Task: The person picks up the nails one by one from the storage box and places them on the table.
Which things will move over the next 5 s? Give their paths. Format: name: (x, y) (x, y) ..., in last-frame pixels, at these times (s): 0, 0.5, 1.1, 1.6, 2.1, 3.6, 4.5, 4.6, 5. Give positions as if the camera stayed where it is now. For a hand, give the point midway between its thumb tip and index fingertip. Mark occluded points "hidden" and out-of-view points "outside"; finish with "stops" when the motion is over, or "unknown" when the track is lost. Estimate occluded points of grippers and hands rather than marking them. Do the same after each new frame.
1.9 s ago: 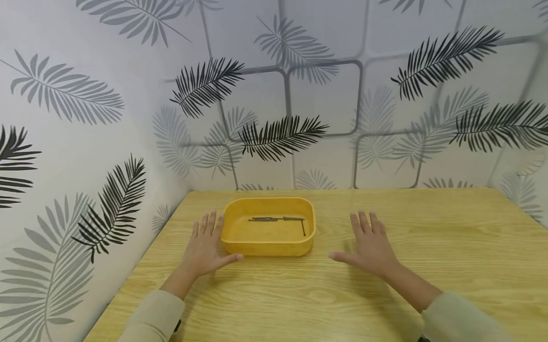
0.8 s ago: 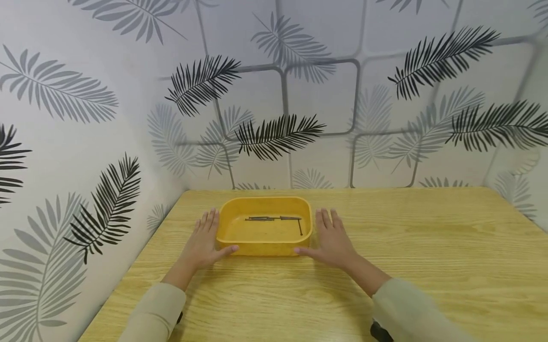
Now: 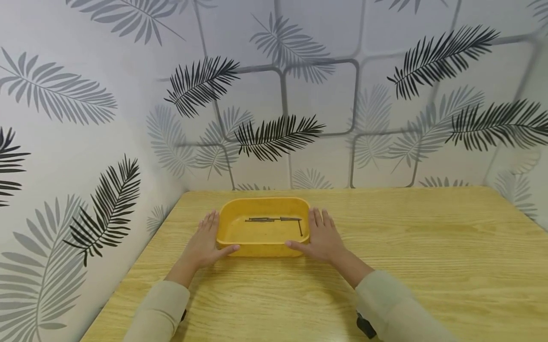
yellow plastic storage box: (264, 227) (264, 227) (264, 227) (265, 227) (266, 227) (275, 227) hidden hidden hidden

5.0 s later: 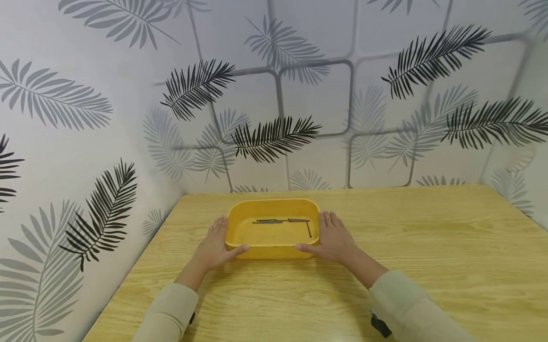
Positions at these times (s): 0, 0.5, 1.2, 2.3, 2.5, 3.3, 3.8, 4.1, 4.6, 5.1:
yellow plastic storage box: hidden (276, 228) (281, 228) (286, 229) stops

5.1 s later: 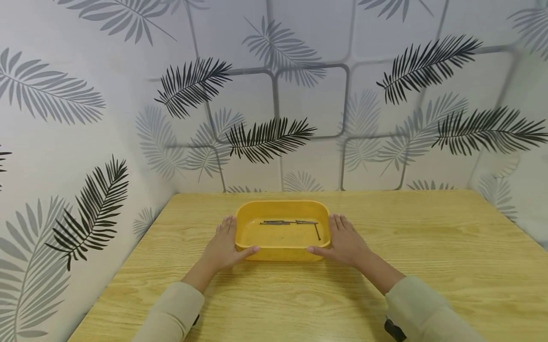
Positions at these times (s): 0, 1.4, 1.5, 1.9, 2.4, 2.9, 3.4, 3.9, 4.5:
yellow plastic storage box: (283, 230) hidden hidden (295, 230) hidden hidden hidden (308, 231) hidden

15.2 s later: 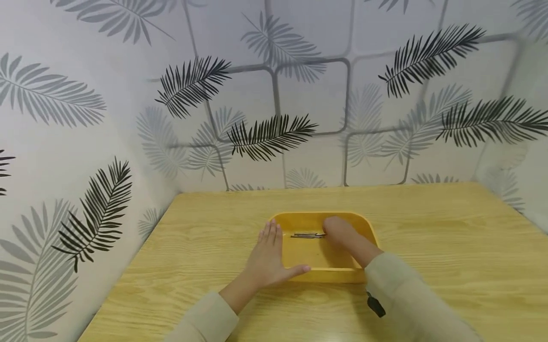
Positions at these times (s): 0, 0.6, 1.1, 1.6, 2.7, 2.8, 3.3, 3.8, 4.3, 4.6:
dark metal nail: hidden hidden hidden (325, 237) (335, 232) (336, 230) (344, 220) (351, 216) (362, 215) (369, 215)
right hand: (327, 230) (326, 231) (327, 234) (326, 233) (335, 222) (335, 221) (343, 216) (350, 214) (361, 212) (367, 211)

